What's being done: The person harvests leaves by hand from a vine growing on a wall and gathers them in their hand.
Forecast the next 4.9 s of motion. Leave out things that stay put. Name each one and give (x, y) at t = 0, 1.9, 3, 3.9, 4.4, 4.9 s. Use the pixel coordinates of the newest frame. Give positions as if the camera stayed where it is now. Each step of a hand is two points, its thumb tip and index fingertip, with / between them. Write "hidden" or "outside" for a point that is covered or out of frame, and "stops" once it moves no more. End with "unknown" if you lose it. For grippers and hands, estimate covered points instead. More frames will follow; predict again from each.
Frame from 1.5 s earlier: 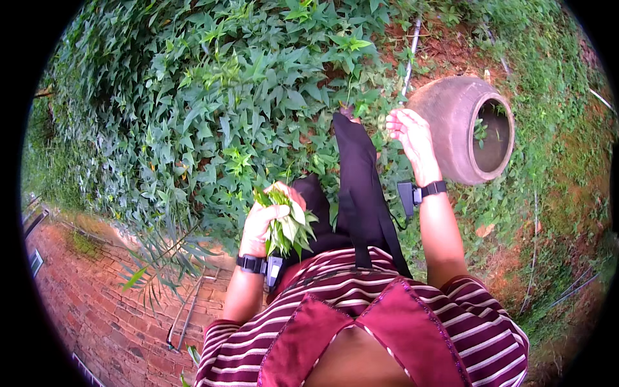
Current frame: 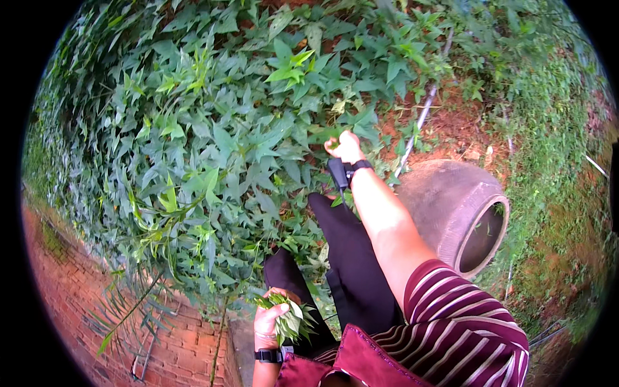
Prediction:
bunch of green leaves: (287, 317) (332, 284) (313, 307) (302, 312) (296, 314) (309, 312)
small light-green leaf sprigs: (292, 68) (292, 68) (240, 111) (267, 117) (297, 122) (346, 112)
left hand: (276, 319)/(273, 309) (329, 274)/(323, 264) (310, 296)/(303, 288) (301, 300)/(295, 292) (295, 301)/(288, 291) (296, 302)/(289, 289)
right hand: (310, 145)/(306, 143) (359, 76)/(356, 78) (248, 98)/(245, 112) (275, 97)/(270, 102) (298, 112)/(293, 107) (325, 87)/(323, 90)

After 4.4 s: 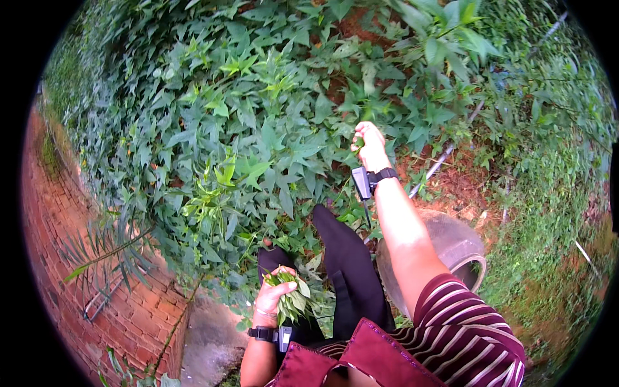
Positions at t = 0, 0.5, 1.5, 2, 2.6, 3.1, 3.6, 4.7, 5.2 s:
bunch of green leaves: (291, 296) (305, 298) (264, 299) (238, 290) (226, 251) (223, 236) (238, 266) (246, 278) (246, 279)
small light-green leaf sprigs: (359, 143) (399, 151) (286, 228) (268, 217) (252, 208) (259, 203) hidden (253, 227) (254, 234)
left hand: (295, 285)/(293, 275) (299, 285)/(297, 273) (266, 290)/(265, 282) (239, 283)/(237, 277) (220, 245)/(217, 238) (221, 230)/(218, 225) (240, 264)/(234, 259) (249, 277)/(241, 270) (249, 278)/(241, 272)
right hand: (360, 133)/(357, 127) (394, 126)/(391, 128) (259, 215)/(257, 217) (206, 206)/(209, 187) (242, 219)/(244, 217) (245, 214)/(248, 214) (225, 223)/(237, 222) (236, 235)/(244, 233) (242, 237)/(243, 239)

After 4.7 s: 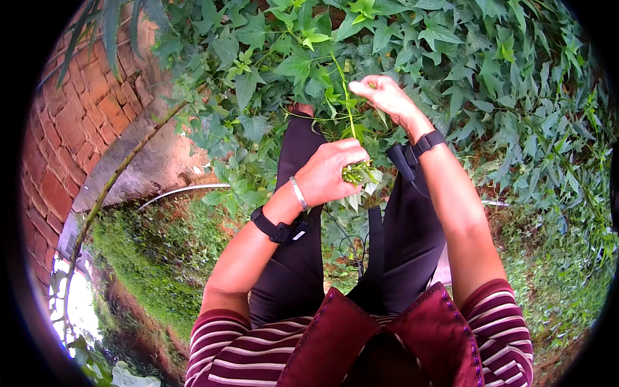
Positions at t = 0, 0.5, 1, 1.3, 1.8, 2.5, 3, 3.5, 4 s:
bunch of green leaves: (359, 179) (355, 179) (353, 183) (351, 178) (352, 178) (359, 183) (348, 185) (341, 195) (323, 199)
small light-green leaf sprigs: (375, 99) (368, 108) (376, 95) (370, 121) (379, 130) (320, 101) (343, 106) (372, 108) (384, 43)
long green vine stem: (347, 99) (348, 101) (351, 106) (352, 105) (369, 98) (352, 87) (367, 94) (366, 119) (334, 98)
left hand: (363, 181)/(365, 162) (359, 181)/(360, 164) (356, 184)/(360, 170) (355, 181)/(359, 165) (357, 181)/(360, 165) (371, 188)/(376, 170) (364, 186)/(365, 171) (360, 195)/(359, 180) (338, 204)/(338, 189)
right hand: (352, 88)/(358, 94) (358, 98)/(357, 102) (368, 93)/(359, 89) (359, 124)/(349, 120) (375, 111)/(369, 111) (313, 67)/(305, 62) (346, 83)/(339, 81) (388, 107)/(377, 103) (382, 28)/(382, 26)

